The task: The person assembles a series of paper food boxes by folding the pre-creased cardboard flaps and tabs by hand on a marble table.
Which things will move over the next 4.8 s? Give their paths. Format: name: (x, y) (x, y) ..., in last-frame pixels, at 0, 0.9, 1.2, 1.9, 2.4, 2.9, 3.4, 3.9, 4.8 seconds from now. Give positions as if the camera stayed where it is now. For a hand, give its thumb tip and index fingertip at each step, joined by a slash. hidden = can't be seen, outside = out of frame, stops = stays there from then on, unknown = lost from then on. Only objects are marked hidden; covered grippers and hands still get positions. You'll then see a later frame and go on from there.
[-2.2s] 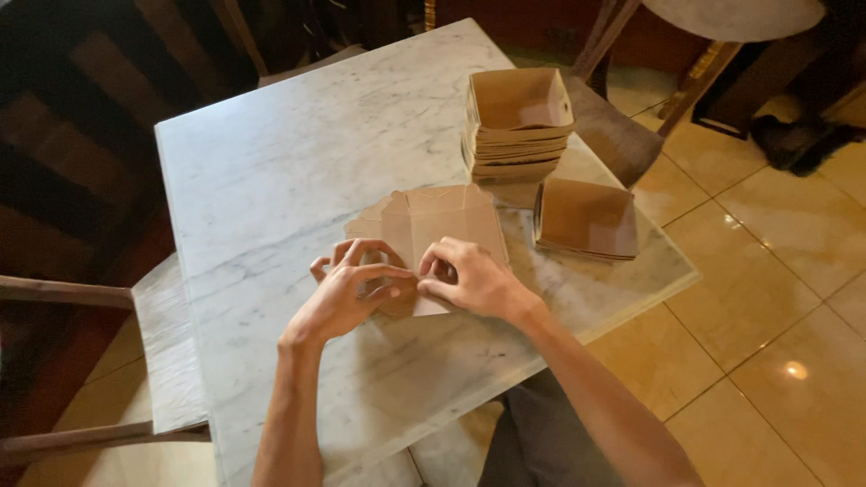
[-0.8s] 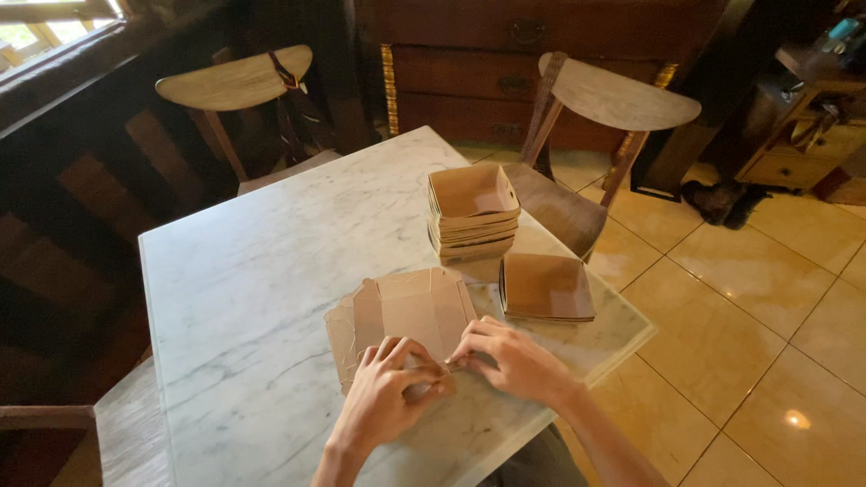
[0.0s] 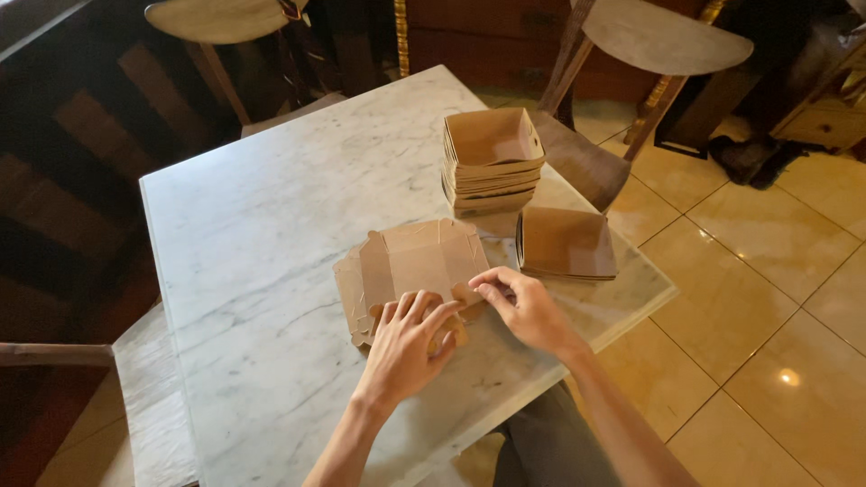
brown cardboard food box blank: (417, 275) (417, 275) (417, 272) (415, 274) (412, 265) (410, 265) (405, 254) (405, 258) (415, 263)
left hand: (450, 334)/(461, 309) (451, 338)/(461, 306) (451, 337)/(464, 313) (452, 337)/(458, 321) (444, 322)/(450, 300) (451, 355)/(446, 293) (440, 327)/(435, 283) (429, 305)/(431, 302) (398, 310)/(390, 303)
right hand: (479, 287)/(470, 288) (477, 286)/(477, 293) (483, 300)/(493, 303) (473, 300)/(473, 288) (457, 283)/(464, 273) (459, 279)/(455, 266) (453, 265)/(447, 253) (451, 305)/(452, 300) (433, 296)/(429, 296)

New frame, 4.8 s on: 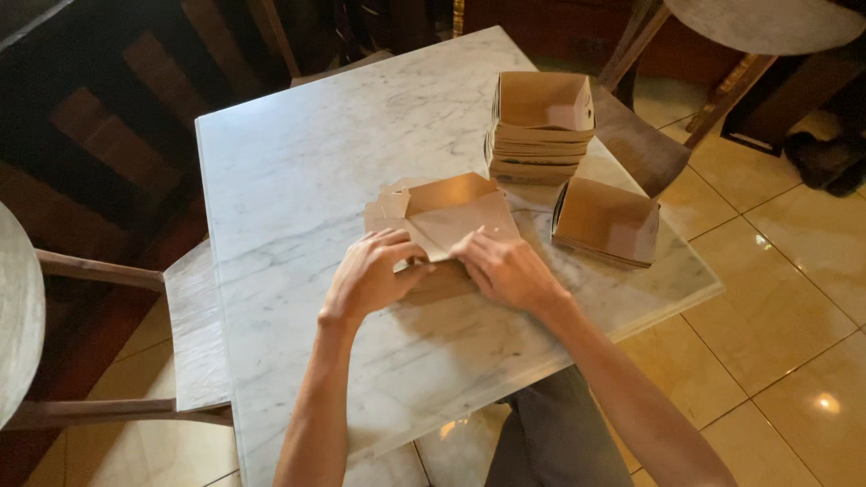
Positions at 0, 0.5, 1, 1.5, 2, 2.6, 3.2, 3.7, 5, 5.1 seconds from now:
left hand: (428, 271)/(421, 263) (427, 269)/(417, 263) (430, 250)/(419, 232) (427, 259)/(429, 248) (432, 263)/(431, 249) (433, 264)/(432, 249) (420, 279)/(420, 255) (432, 267)/(439, 266) (436, 266)/(422, 272) (433, 263)/(423, 265)
right hand: (464, 260)/(460, 260) (483, 254)/(473, 248) (474, 255)/(462, 233) (437, 262)/(439, 248) (448, 264)/(452, 244) (488, 262)/(490, 241) (496, 275)/(495, 270) (474, 290)/(467, 284) (463, 281)/(460, 262) (456, 272)/(458, 262)

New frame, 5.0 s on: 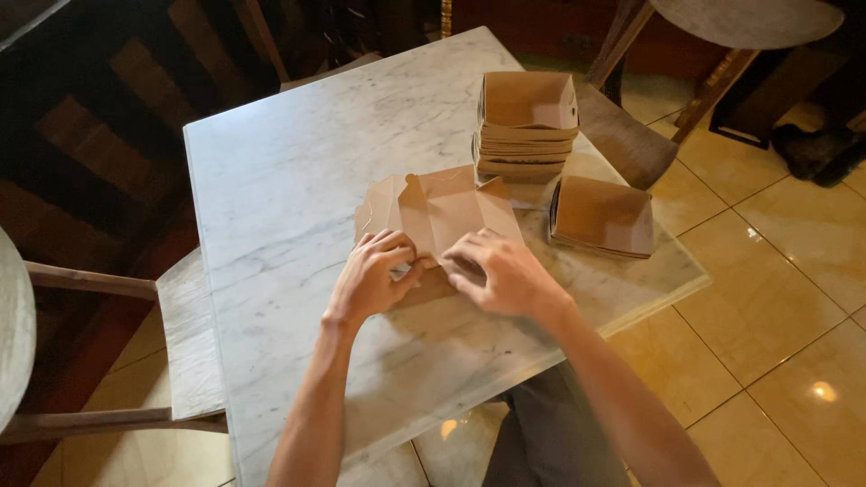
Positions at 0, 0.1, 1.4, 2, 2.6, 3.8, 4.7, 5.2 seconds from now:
brown cardboard food box blank: (453, 223) (452, 221) (448, 223) (449, 215) (450, 216) (437, 220) (433, 223) (429, 222)
left hand: (426, 267)/(412, 272) (423, 263)/(414, 266) (424, 271)/(428, 263) (444, 267)/(439, 242) (446, 259)/(445, 250) (421, 265)/(430, 217) (416, 292)/(411, 280) (434, 264)/(428, 253)
right hand: (453, 281)/(449, 262) (446, 272)/(448, 262) (459, 278)/(458, 257) (468, 240)/(468, 236) (460, 257)/(463, 227) (512, 261)/(488, 248) (449, 259)/(436, 257) (456, 269)/(461, 261)

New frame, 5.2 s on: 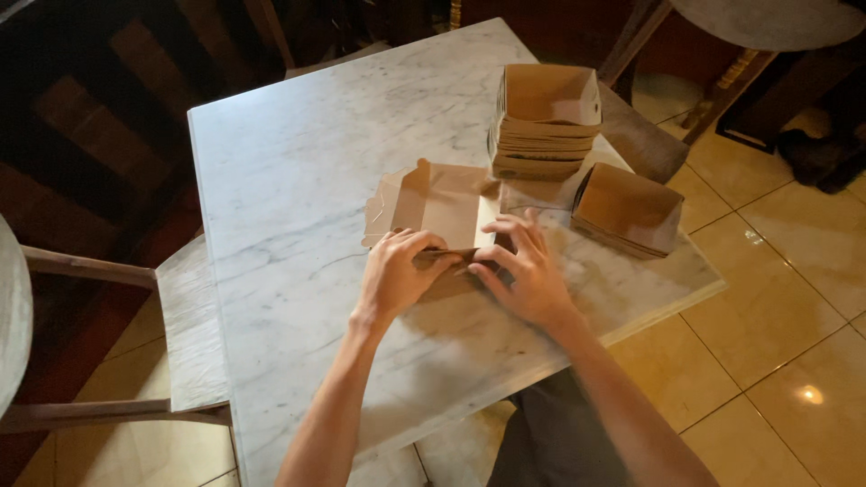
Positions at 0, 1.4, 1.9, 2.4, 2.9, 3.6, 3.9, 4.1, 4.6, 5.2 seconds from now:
left hand: (450, 262)/(444, 252) (460, 288)/(466, 262) (459, 289)/(471, 262) (461, 284)/(472, 264) (461, 266)/(461, 263) (443, 251)/(446, 243) (448, 246)/(447, 243) (447, 244)/(450, 244) (449, 250)/(455, 240) (448, 268)/(451, 260)
right hand: (473, 269)/(478, 260) (479, 254)/(484, 231) (520, 253)/(506, 231) (489, 256)/(494, 241) (491, 254)/(493, 236) (478, 246)/(477, 239) (462, 259)/(463, 254) (464, 253)/(465, 250) (464, 264)/(460, 237) (491, 265)/(472, 239)

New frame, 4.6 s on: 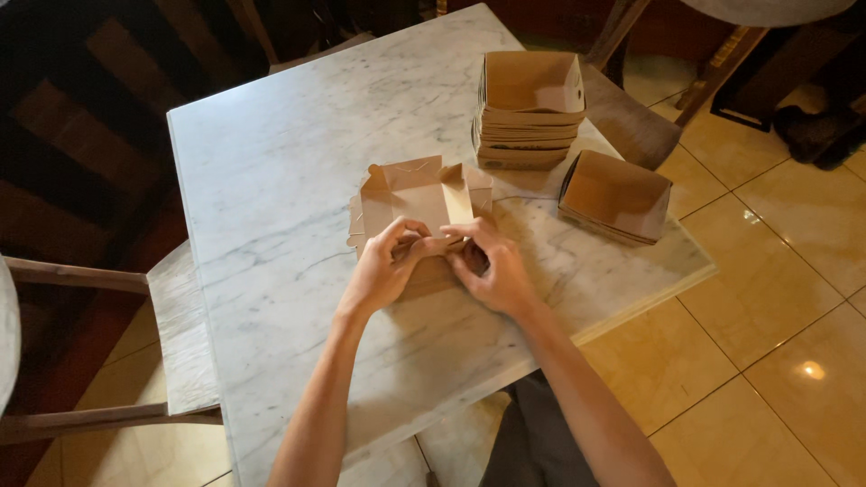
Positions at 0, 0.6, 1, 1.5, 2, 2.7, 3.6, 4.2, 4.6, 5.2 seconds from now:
brown cardboard food box blank: (422, 207) (428, 209) (432, 212) (432, 212) (436, 209) (424, 207) (440, 207) (443, 200) stops
left hand: (430, 245)/(436, 235) (430, 264)/(432, 256) (436, 267)/(440, 240) (415, 267)/(428, 240) (421, 232)/(427, 227) (441, 257)/(443, 250) (425, 275)/(428, 273) (424, 264)/(425, 251) (426, 242)/(420, 234) (440, 245)/(432, 241)
right hand: (446, 259)/(440, 231) (472, 259)/(451, 234) (494, 250)/(474, 211) (491, 257)/(467, 226) (488, 256)/(462, 227) (472, 258)/(457, 239) (460, 237)/(449, 234) (450, 236)/(446, 236) (452, 231)/(451, 229) (447, 224)/(445, 230)

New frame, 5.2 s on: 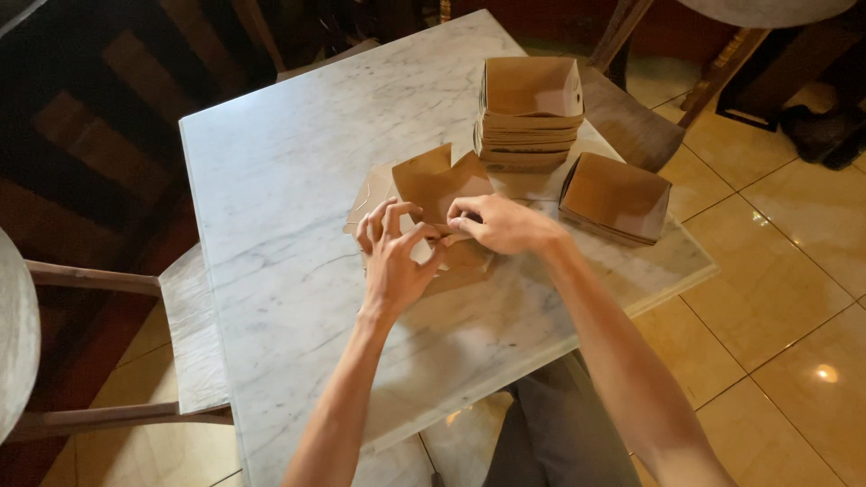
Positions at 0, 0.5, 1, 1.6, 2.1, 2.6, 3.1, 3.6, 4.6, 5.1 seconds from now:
left hand: (446, 246)/(438, 241) (442, 249)/(433, 245) (441, 246)/(432, 243) (442, 242)/(437, 239) (436, 251)/(400, 232) (434, 254)/(423, 250) (434, 256)/(436, 225) (439, 236)/(439, 233) (437, 232)/(440, 233) (440, 232)/(445, 236)
right hand: (453, 225)/(451, 231) (450, 227)/(444, 229) (456, 228)/(441, 226) (454, 230)/(451, 232) (459, 245)/(441, 235) (455, 242)/(442, 248) (455, 251)/(444, 245) (492, 245)/(490, 235) (460, 242)/(462, 233) (451, 237)/(458, 226)

